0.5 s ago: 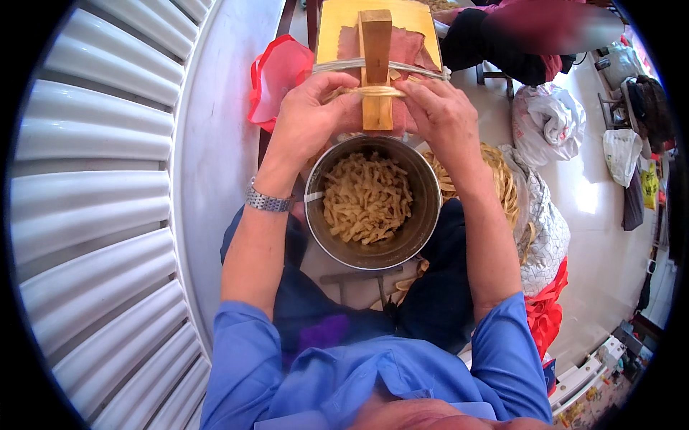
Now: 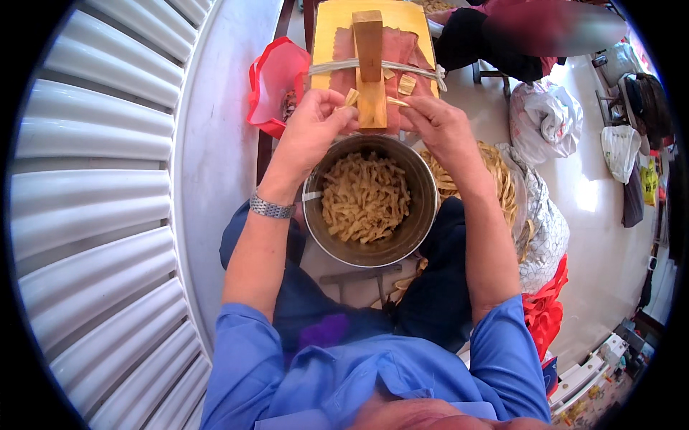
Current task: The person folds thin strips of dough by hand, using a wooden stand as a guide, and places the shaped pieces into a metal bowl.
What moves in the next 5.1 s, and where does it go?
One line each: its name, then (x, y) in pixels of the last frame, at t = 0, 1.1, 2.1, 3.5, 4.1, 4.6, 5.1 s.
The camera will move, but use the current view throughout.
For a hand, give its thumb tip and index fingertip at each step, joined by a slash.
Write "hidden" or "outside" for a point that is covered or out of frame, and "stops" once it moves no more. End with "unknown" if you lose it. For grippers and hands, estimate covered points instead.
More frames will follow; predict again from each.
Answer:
pale yellow dough strip: (392, 101) (374, 95) (371, 101) (385, 140) (364, 195) (359, 286) (367, 311)
left hand: (353, 107)/(347, 97) (360, 90)/(362, 93) (362, 93)/(361, 96) (315, 137)/(317, 133) (363, 216)/(374, 192) (354, 303)/(370, 293) (357, 319)/(361, 308)
right hand: (408, 111)/(406, 106) (402, 108)/(400, 92) (393, 112)/(393, 97) (393, 137)/(376, 118) (367, 216)/(362, 214) (387, 308)/(392, 293) (371, 326)/(378, 309)

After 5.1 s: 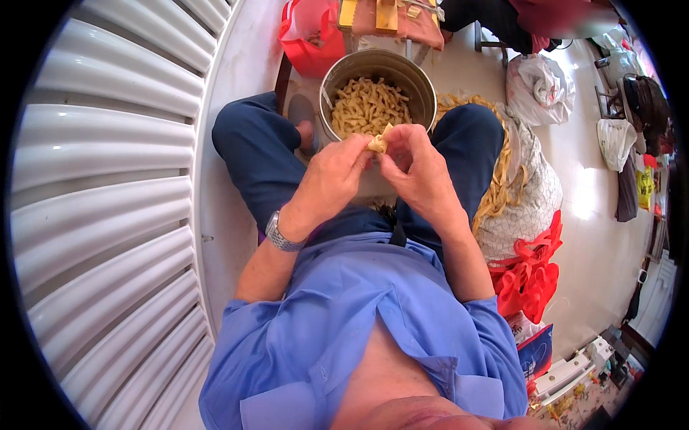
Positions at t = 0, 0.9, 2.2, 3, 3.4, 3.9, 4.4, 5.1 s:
pale yellow dough strip: (378, 142) (365, 212) (361, 193) (371, 206) (375, 212) (358, 171) (357, 200) hidden
left hand: (367, 155)/(371, 144) (354, 215)/(365, 202) (358, 194)/(361, 181) (361, 246)/(355, 237) (367, 223)/(355, 221) (352, 158)/(385, 163) (352, 165)/(361, 190) (360, 105)/(349, 95)
right hand: (382, 157)/(390, 138) (374, 219)/(376, 206) (374, 198)/(380, 193) (373, 240)/(389, 237) (385, 225)/(388, 223) (367, 197)/(369, 192) (361, 227)/(371, 227) (389, 208)/(391, 205)

